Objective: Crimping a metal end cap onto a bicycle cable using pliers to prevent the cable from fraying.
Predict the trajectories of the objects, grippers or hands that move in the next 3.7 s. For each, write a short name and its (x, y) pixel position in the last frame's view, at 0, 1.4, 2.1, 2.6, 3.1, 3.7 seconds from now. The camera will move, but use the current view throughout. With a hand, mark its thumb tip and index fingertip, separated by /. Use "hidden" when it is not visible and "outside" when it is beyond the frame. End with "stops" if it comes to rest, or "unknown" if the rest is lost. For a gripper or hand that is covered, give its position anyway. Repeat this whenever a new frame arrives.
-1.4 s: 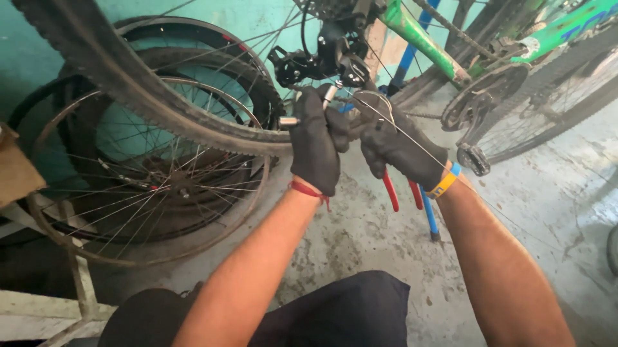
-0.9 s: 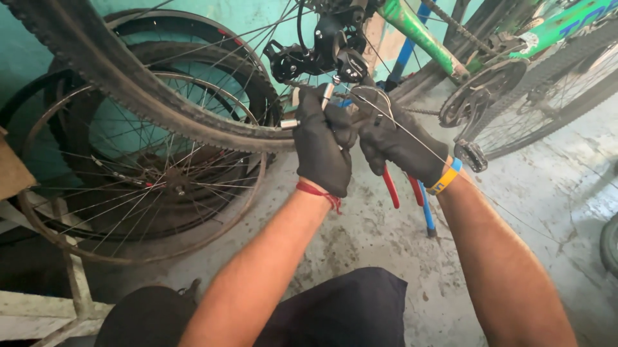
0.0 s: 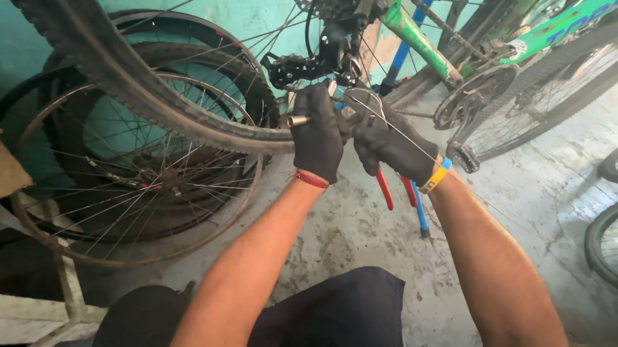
red-handled pliers: (382, 152) (276, 296) (279, 284) (289, 283) stops
metal three-way socket wrench: (320, 111) (256, 297) (267, 276) (269, 286) stops
left hand: (319, 88)/(332, 95) (255, 300)/(260, 294) (277, 280)/(279, 283) (325, 323)/(322, 327) outside outside
right hand: (350, 126)/(347, 108) (269, 296)/(277, 286) (276, 267)/(277, 263) (333, 323)/(328, 317) outside outside

